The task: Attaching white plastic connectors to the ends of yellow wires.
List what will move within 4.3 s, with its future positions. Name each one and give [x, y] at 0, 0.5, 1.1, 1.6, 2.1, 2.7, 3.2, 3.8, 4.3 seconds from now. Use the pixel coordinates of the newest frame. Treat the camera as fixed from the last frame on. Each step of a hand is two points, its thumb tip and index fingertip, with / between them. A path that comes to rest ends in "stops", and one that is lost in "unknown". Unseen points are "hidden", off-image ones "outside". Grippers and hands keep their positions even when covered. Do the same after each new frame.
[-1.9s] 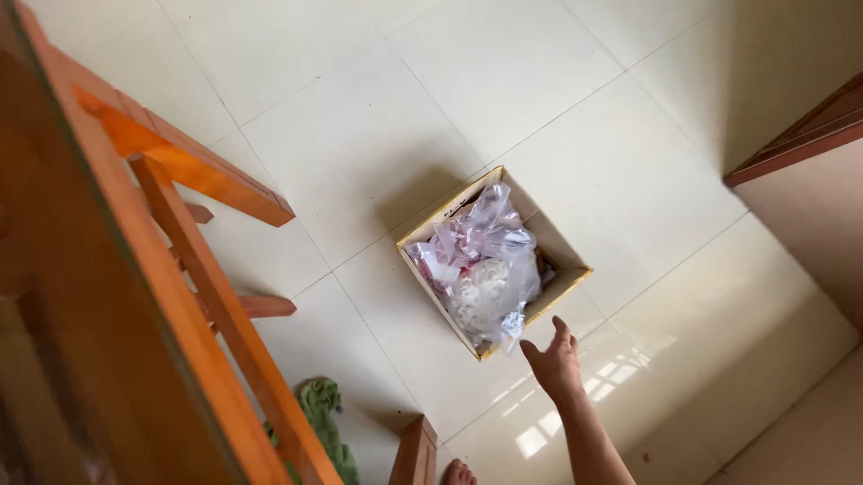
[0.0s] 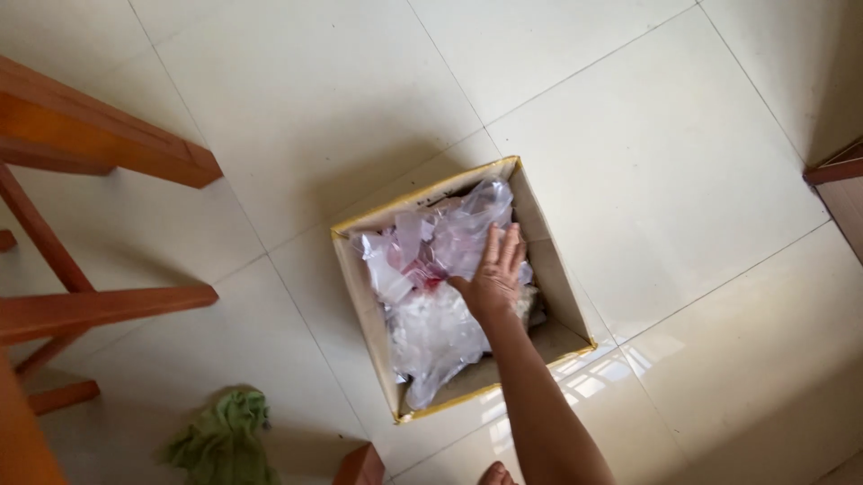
cardboard box with yellow tape: [458, 287] [458, 287] [473, 300] [491, 350] [487, 348] [492, 353] [488, 351] [487, 366] [487, 366]
large clear plastic bag: [456, 283] [436, 347] [484, 353] [452, 364] [426, 365] [434, 365] [433, 360] [411, 370] outside
pink plastic packet of connectors: hidden [472, 252] [472, 252] [472, 252] [472, 252] [413, 266] [408, 257] [418, 279] [397, 367]
right hand: [449, 276]/[503, 223] [429, 363]/[432, 343] [445, 396]/[456, 395] [476, 413]/[471, 394] [484, 299]/[495, 256] [475, 310]/[469, 293] [471, 320]/[471, 298] [471, 359]/[473, 332] [527, 343]/[533, 302]

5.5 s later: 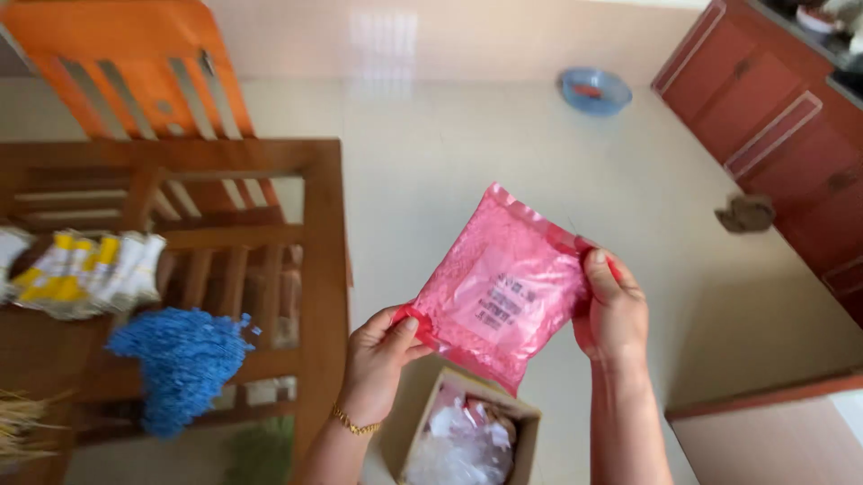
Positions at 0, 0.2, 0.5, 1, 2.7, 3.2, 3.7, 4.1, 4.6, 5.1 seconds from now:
pink plastic packet of connectors: [502, 287] [500, 268] [477, 262] [406, 317] hidden hidden [251, 349] [355, 262] [365, 310] [293, 306]
torn strip of pink plastic: hidden hidden hidden hidden hidden hidden hidden hidden [451, 237] [801, 349]
left hand: [415, 320]/[424, 313] [388, 312]/[397, 304] [331, 297]/[354, 290] [308, 354]/[293, 289] [97, 311]/[97, 297] outside [149, 342]/[156, 318] [282, 276]/[283, 278] [284, 328]/[292, 318] [246, 299]/[255, 289]
right hand: [596, 250]/[577, 243] [595, 243]/[576, 236] [582, 254]/[563, 243] [417, 286]/[401, 282] [75, 240]/[96, 227] unknown

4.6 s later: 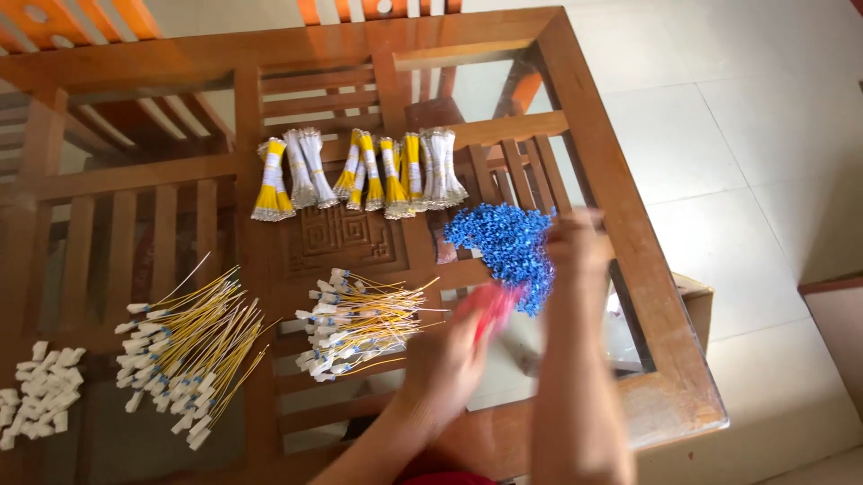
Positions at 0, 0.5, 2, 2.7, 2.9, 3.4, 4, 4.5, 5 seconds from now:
pink plastic packet of connectors: [491, 310] [451, 304] [548, 284] [551, 303] [553, 304] [564, 300] [493, 341] [436, 351] [400, 360]
torn strip of pink plastic: [560, 232] outside hidden hidden hidden hidden hidden hidden hidden
bunch of yellow wires with white connectors: [357, 325] [357, 325] [357, 325] [386, 315] [368, 311] [383, 286] [371, 273] [360, 282] [360, 282]
left hand: [485, 331]/[483, 320] [444, 305]/[444, 294] [446, 395]/[424, 339] [364, 322]/[386, 286] [365, 300]/[397, 291] [353, 306]/[372, 258] [360, 322]/[351, 269] [341, 345]/[379, 335] [318, 351]/[353, 366]
right hand: [573, 210]/[575, 215] outside [563, 326]/[525, 267] [562, 337]/[540, 285] [571, 335]/[547, 290] [579, 334]/[555, 291] [515, 358]/[500, 319] [451, 366]/[444, 337] [407, 374]/[404, 350]

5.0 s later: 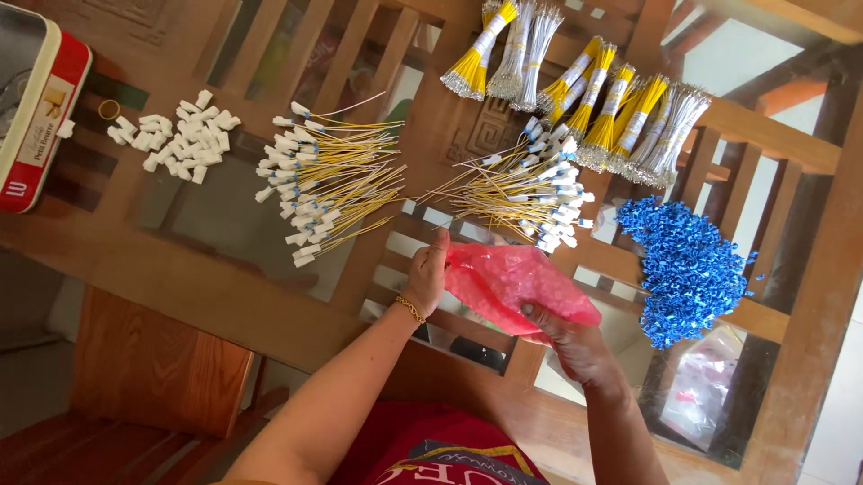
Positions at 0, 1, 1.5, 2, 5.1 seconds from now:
pink plastic packet of connectors: [518, 288] [528, 295] [545, 304] [586, 321] hidden
heap of tiny white connectors: hidden [444, 287] [452, 278] [460, 273] [460, 273]
left hand: [442, 231]/[460, 263] [430, 229]/[464, 246] [428, 229]/[464, 246] [459, 271]/[474, 245] unknown
right hand: [529, 308]/[528, 282] [543, 315]/[544, 286] [563, 326]/[563, 289] [590, 339]/[573, 287] [539, 291]/[540, 280]

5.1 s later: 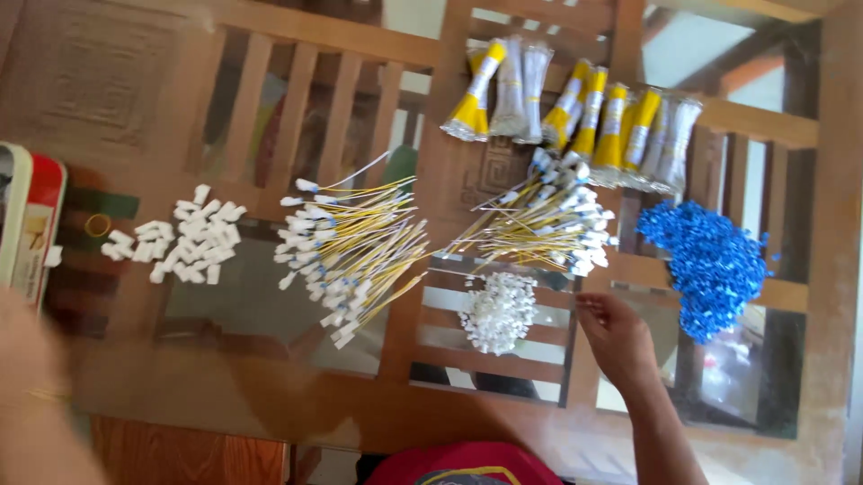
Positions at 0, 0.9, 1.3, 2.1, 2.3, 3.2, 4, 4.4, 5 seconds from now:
heap of tiny white connectors: [499, 311] [518, 317] [515, 329] stops
yellow and white wire pair with connector: hidden hidden [624, 231] [691, 255] [693, 290] [602, 287] [613, 272] [597, 270] [589, 286]
right hand: [578, 308]/[575, 296] [537, 297]/[528, 262] [615, 251]/[610, 240] [692, 272]/[713, 266] [726, 301]/[742, 298] [619, 296]/[617, 287] [628, 278]/[629, 278] [609, 257]/[603, 265] [602, 250]/[588, 260]

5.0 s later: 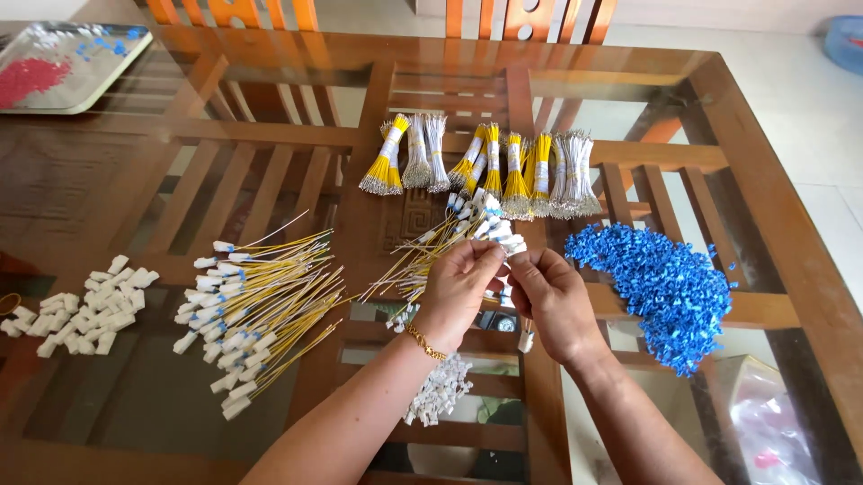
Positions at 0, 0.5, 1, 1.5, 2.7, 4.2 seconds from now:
yellow and white wire pair with connector: [518, 299] [521, 306] [509, 315] [556, 347] [498, 340] [503, 339]
left hand: [497, 252]/[504, 254] [479, 273]/[487, 274] [477, 286]/[478, 288] [498, 367]/[479, 347] [479, 330]/[499, 334] [498, 339]/[508, 333]
right hand: [520, 257]/[511, 273] [511, 277]/[506, 279] [498, 288]/[495, 288] [537, 305]/[531, 312] [508, 340]/[509, 349] [510, 340]/[507, 344]

